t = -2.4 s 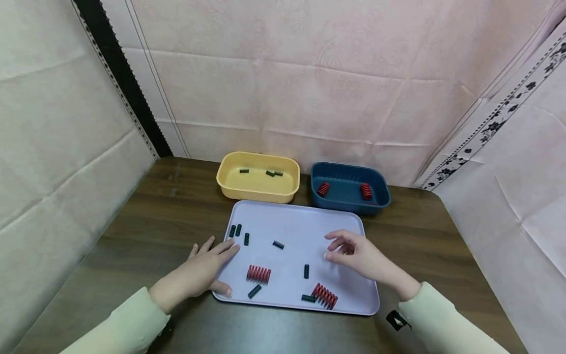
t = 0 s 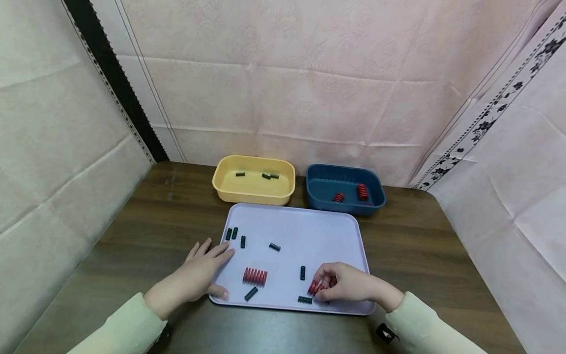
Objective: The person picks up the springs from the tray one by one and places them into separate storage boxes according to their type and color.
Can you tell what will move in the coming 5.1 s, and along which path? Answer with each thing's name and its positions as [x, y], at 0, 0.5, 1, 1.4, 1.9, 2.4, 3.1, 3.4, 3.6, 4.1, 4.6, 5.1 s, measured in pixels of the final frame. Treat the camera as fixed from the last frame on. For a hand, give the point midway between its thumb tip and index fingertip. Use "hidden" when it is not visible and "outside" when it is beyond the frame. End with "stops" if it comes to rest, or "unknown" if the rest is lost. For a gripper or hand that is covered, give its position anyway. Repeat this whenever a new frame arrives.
large red spring: [319, 288] [319, 288] [319, 288] [319, 288] [319, 288] [318, 288] [338, 205] [345, 195] [345, 195] [347, 197] [350, 196] [353, 196]
left hand: [231, 273] [237, 279] [233, 273] [225, 259] stops
right hand: [315, 291] [315, 291] [315, 291] [314, 291] [314, 291] [315, 291] [335, 205] [344, 190] [345, 189] [343, 194] [333, 199] [282, 241]

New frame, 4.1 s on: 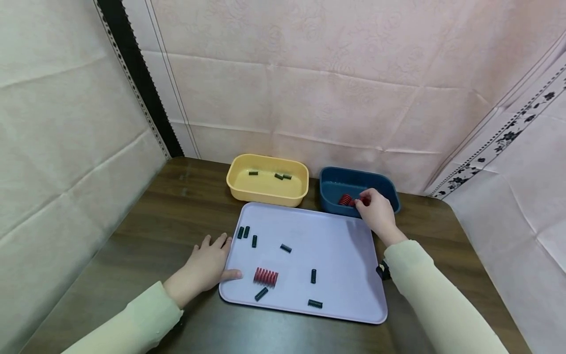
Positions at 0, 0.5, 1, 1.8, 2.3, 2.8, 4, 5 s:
small dark green spring: [286, 248] [286, 248] [286, 248] [285, 247] [284, 246] [286, 243] [303, 190] [280, 195]
right hand: [357, 199] [346, 203] [294, 243] [287, 251] [287, 251] [288, 248] [300, 195] [300, 217]

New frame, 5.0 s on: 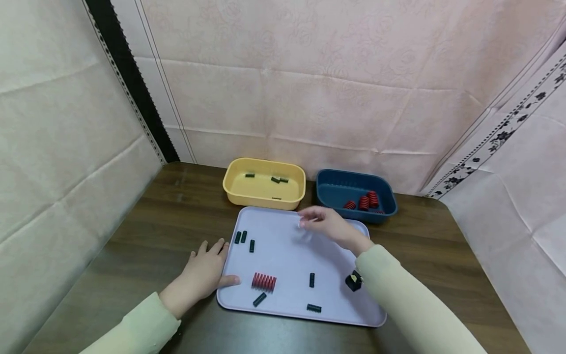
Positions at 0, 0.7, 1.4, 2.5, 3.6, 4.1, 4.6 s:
small dark green spring: [311, 280] [311, 280] [310, 277] [302, 275] [308, 207] [301, 194] [280, 195]
right hand: [298, 220] [308, 270] [307, 275] [303, 276] [304, 208] [298, 196] [298, 197]

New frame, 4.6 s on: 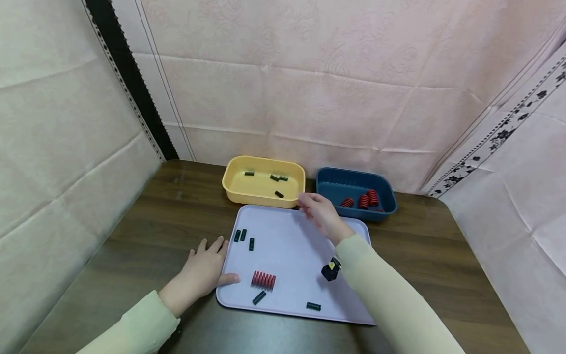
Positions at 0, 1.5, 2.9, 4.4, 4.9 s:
small dark green spring: [313, 306] [312, 305] [306, 283] [299, 190] [275, 195]
right hand: [298, 196] [310, 301] [306, 284] [298, 191] [289, 201]

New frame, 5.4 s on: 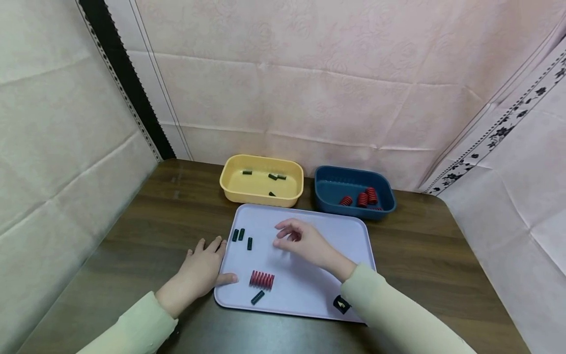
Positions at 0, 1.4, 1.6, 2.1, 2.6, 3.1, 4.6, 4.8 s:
large red spring: [262, 279] [262, 278] [262, 276] [279, 253] [336, 199] [368, 197] [356, 192] [356, 192]
right hand: [273, 236] [264, 282] [265, 280] [284, 254] [337, 204] [371, 198] [359, 250] [360, 248]

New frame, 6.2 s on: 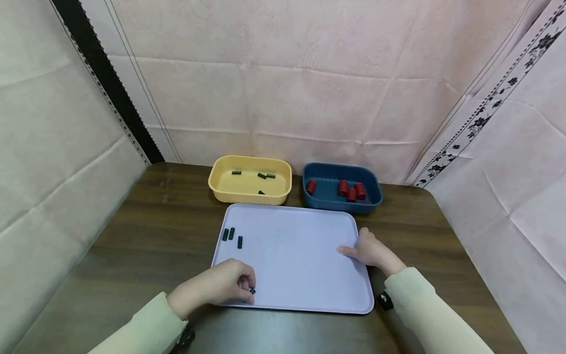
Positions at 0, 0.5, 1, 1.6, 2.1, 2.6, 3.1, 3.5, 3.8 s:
small dark green spring: [251, 291] [254, 261] [239, 201] [228, 184] [240, 185] stops
small dark green spring: [232, 233] [232, 233] [232, 233] [232, 233] [232, 233] [232, 233] [232, 231] [235, 223] [235, 200]
left hand: [251, 296] [252, 266] [237, 198] [226, 185] [229, 186] [241, 228] [233, 233] [235, 223] [236, 201]

